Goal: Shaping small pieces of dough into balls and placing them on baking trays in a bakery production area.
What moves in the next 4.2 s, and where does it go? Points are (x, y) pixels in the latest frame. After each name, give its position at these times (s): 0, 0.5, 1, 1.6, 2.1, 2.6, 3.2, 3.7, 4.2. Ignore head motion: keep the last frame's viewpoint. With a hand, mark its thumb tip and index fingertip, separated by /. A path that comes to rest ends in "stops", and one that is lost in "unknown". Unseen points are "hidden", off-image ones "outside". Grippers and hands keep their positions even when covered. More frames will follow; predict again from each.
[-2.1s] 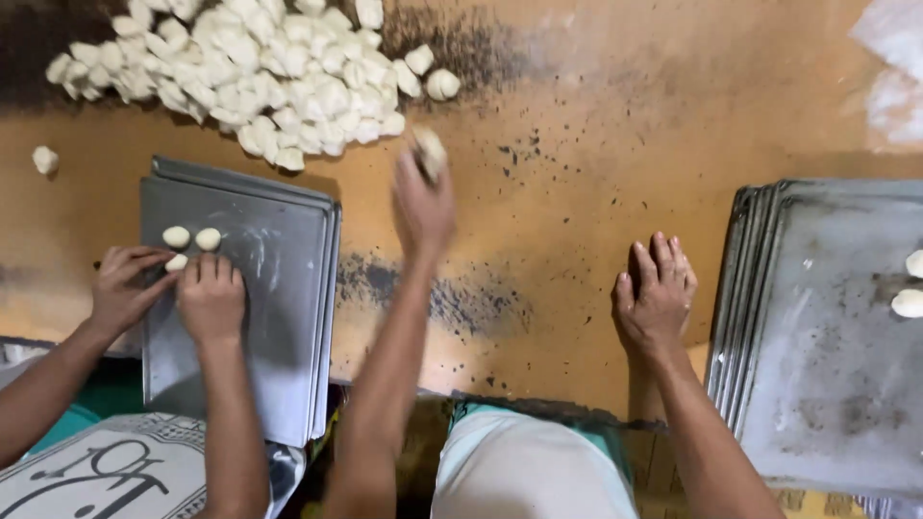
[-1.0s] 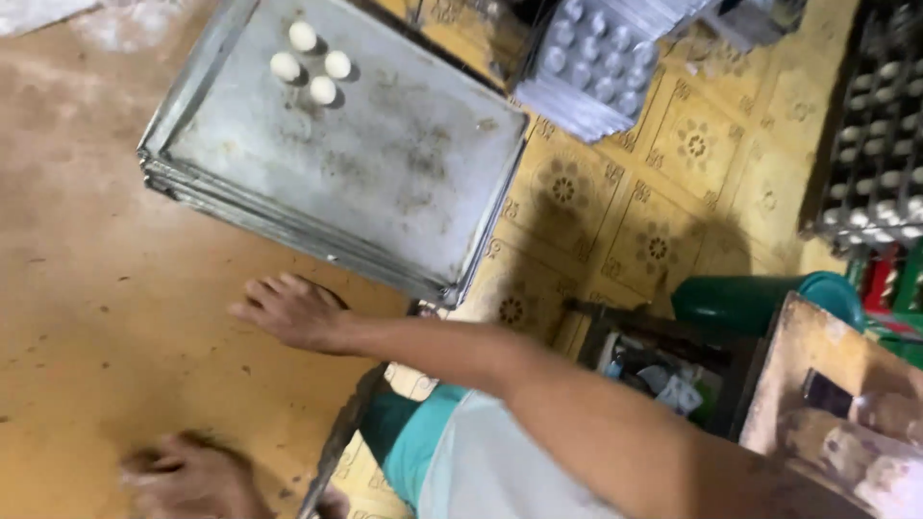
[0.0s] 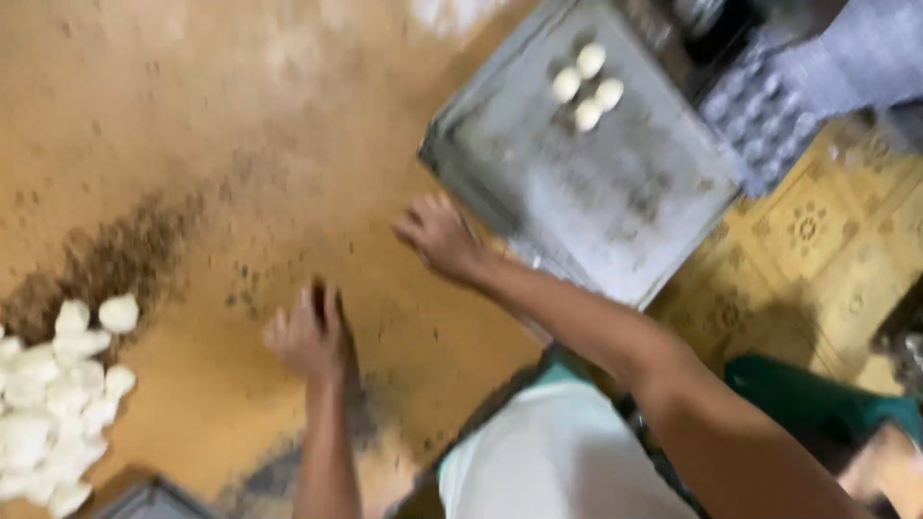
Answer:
small white dough piece: hidden (349, 341) (614, 150) hidden hidden (618, 146) stops
small white dough piece: hidden hidden hidden (123, 316) (381, 368) hidden hidden hidden hidden
left hand: (337, 297)/(316, 292) (390, 326)/(378, 318) (667, 143)/(654, 136) (109, 326)/(87, 321) (330, 433)/(306, 413) (387, 469)/(361, 460) (388, 418)/(355, 405) (328, 335)/(305, 331) (326, 274)/(307, 273)
right hand: (415, 238)/(406, 236) (485, 252)/(479, 243) (683, 115)/(678, 101) (400, 299)/(385, 271) (407, 369)/(393, 357) (504, 346)/(494, 338) (479, 342)/(478, 339) (388, 262)/(390, 264) (381, 240)/(366, 236)

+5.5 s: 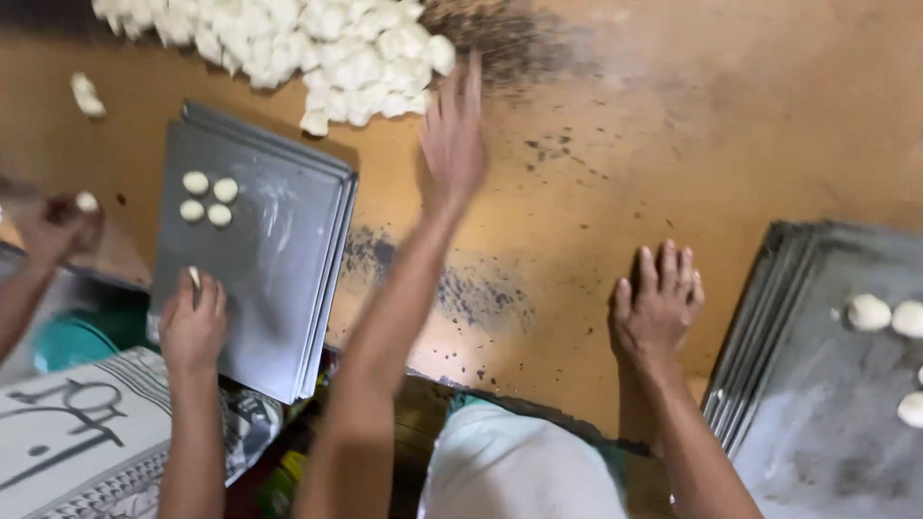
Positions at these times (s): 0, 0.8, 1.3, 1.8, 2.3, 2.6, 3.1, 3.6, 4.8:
small white dough piece: hidden hidden hidden hidden hidden hidden (688, 292) (859, 359) (859, 359)
small white dough piece: hidden hidden hidden hidden hidden hidden (813, 345) (899, 366) (899, 366)
left hand: (476, 120)/(473, 71) (512, 364)/(521, 345) (529, 352)/(512, 318) (546, 274)/(540, 249) (604, 231)/(588, 198) (634, 199)/(626, 180) (738, 322)/(741, 306) (758, 376)/(762, 353) (492, 371)/(497, 354)
right hand: (624, 282)/(646, 251) (549, 355)/(550, 335) (647, 389)/(649, 367) (686, 325)/(682, 325) (687, 226)/(683, 226) (700, 190)/(697, 197) (875, 372)/(885, 357) (854, 411)/(843, 392) (571, 375)/(578, 364)

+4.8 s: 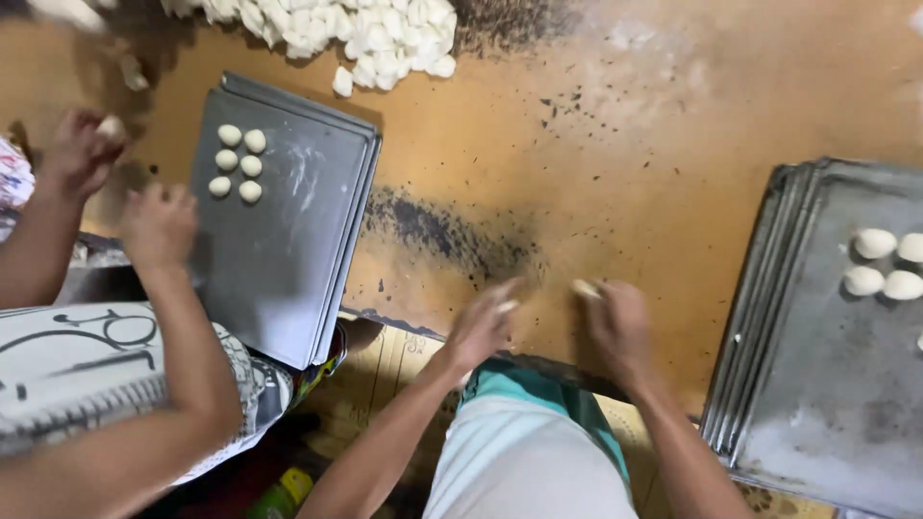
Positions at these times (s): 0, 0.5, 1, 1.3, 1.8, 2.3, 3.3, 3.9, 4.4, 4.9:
small white dough piece: (505, 306) hidden hidden hidden hidden (692, 267) (854, 328) stops
small white dough piece: (586, 290) hidden hidden hidden hidden (802, 314) (894, 334) stops
small white dough piece: hidden hidden hidden hidden hidden hidden (434, 41) (530, 258) (551, 309) hidden
small white dough piece: hidden hidden hidden hidden hidden hidden hidden (541, 238) (538, 156) (538, 156)
left hand: (505, 310)/(509, 295) (511, 274)/(505, 250) (501, 227)/(516, 220) (595, 215)/(580, 192) (646, 172)/(625, 162) (774, 301)/(767, 272) (447, 32)/(424, 15) (539, 249)/(537, 247) (569, 330)/(567, 311) (519, 301)/(512, 279)
right hand: (584, 306)/(589, 294) (635, 330)/(634, 330) (682, 265)/(682, 259) (713, 255)/(705, 245) (705, 202)/(706, 183) (878, 342)/(892, 323) (624, 232)/(643, 203) (552, 269)/(559, 245) (589, 334)/(599, 303) (658, 346)/(667, 330)

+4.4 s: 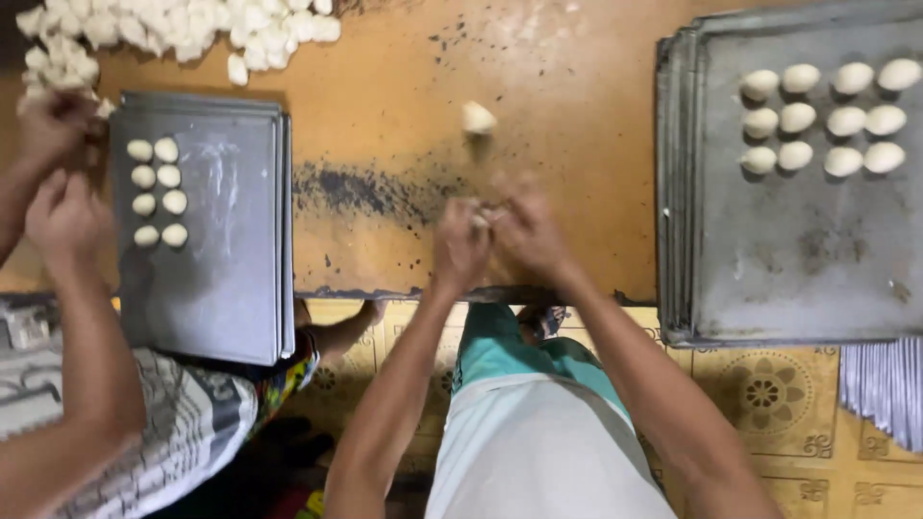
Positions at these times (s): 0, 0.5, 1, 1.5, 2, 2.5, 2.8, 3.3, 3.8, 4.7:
small white dough piece: (477, 218) hidden hidden hidden hidden hidden (692, 171) (843, 204) stops
small white dough piece: (493, 215) hidden hidden hidden hidden hidden (767, 200) (876, 203) stops
small white dough piece: (477, 118) (477, 118) (477, 118) (477, 118) (477, 118) (477, 118) (477, 118) (477, 118) (360, 17) hidden
left hand: (485, 218)/(480, 202) (441, 213)/(430, 196) (460, 181)/(440, 158) (474, 119)/(461, 100) (501, 83)/(488, 69) (520, 110)/(524, 99) (746, 163)/(740, 146) (762, 188)/(760, 159) (384, 22)/(365, 21) (414, 227)/(407, 198)
right hand: (501, 213)/(500, 178) (580, 217)/(581, 198) (558, 193)/(555, 191) (579, 96)/(575, 101) (563, 61)/(563, 65) (585, 117)/(585, 102) (832, 182)/(838, 164) (843, 189)/(849, 175) (540, 125)/(549, 92) (571, 248)/(576, 240)

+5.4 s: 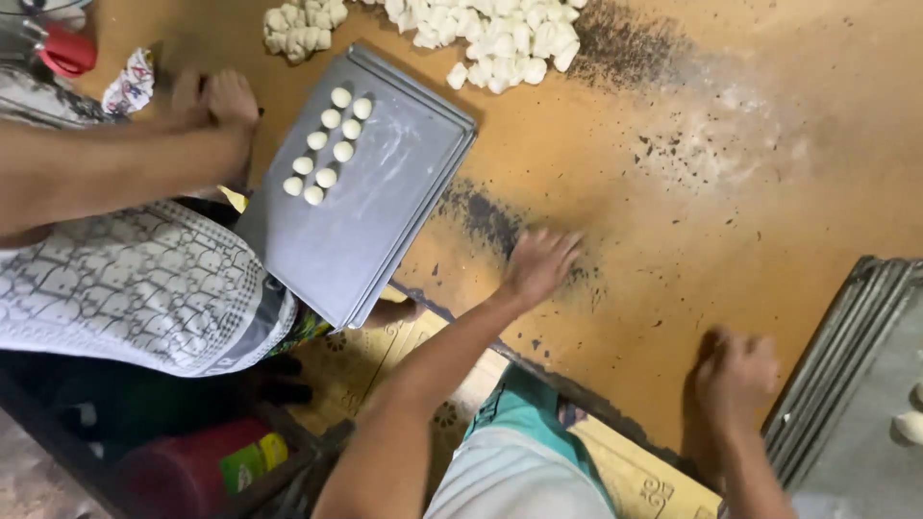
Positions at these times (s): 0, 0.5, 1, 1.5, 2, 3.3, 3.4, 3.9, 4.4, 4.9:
small white dough piece: hidden hidden hidden (750, 336) outside outside stops
small white dough piece: hidden hidden hidden (835, 425) outside hidden hidden outside stops
small white dough piece: hidden hidden hidden hidden hidden (580, 303) (541, 325) hidden hidden hidden
small white dough piece: hidden hidden hidden hidden hidden (596, 291) (654, 343) hidden hidden hidden
left hand: (596, 239)/(592, 206) (664, 193)/(659, 170) (731, 184)/(724, 164) (853, 391)/(848, 371) outside (587, 310)/(603, 284) (556, 333)/(564, 310) (598, 300)/(598, 273) (643, 241)/(631, 221) (702, 210)/(697, 188)
right hand: (707, 349)/(713, 343) (777, 234)/(779, 231) (794, 201)/(784, 197) outside outside (611, 299)/(619, 277) (655, 354)/(660, 341) (704, 373)/(702, 368) (762, 314)/(772, 302) (789, 242)/(794, 233)

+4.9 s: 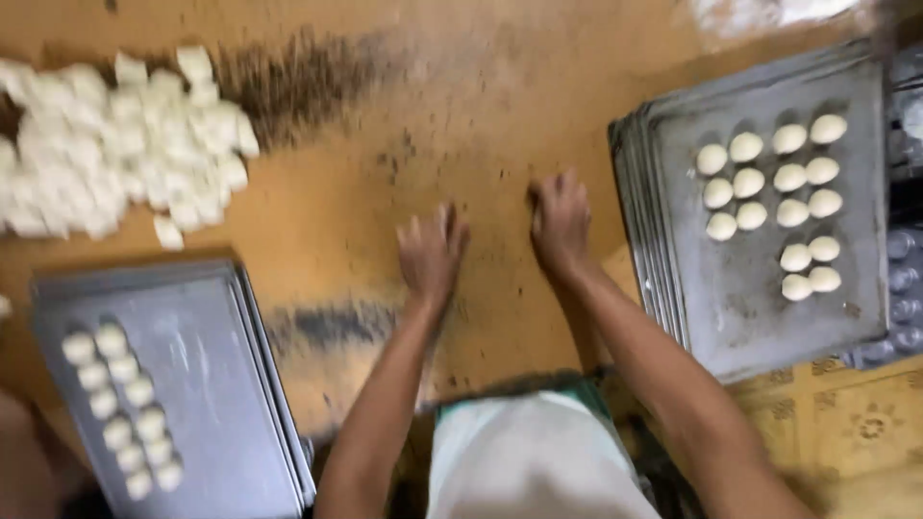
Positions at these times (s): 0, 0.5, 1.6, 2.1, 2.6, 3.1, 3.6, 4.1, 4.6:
small white dough piece: hidden hidden hidden (306, 167) (391, 278) (469, 379) (466, 345) hidden hidden
left hand: (465, 230)/(447, 213) (484, 259)/(481, 248) (558, 333)/(558, 322) (309, 163)/(296, 158) (503, 354)/(492, 326) (495, 381)/(468, 359) (489, 333)/(461, 323) (464, 267)/(446, 247) (488, 208)/(470, 196)
right hand: (540, 205)/(537, 200) (559, 241)/(556, 241) (609, 309)/(608, 292) (528, 267)/(533, 235) (494, 364)/(496, 356) (602, 351)/(599, 336) (606, 327)/(604, 330) (584, 238)/(586, 244) (556, 188)/(555, 186)

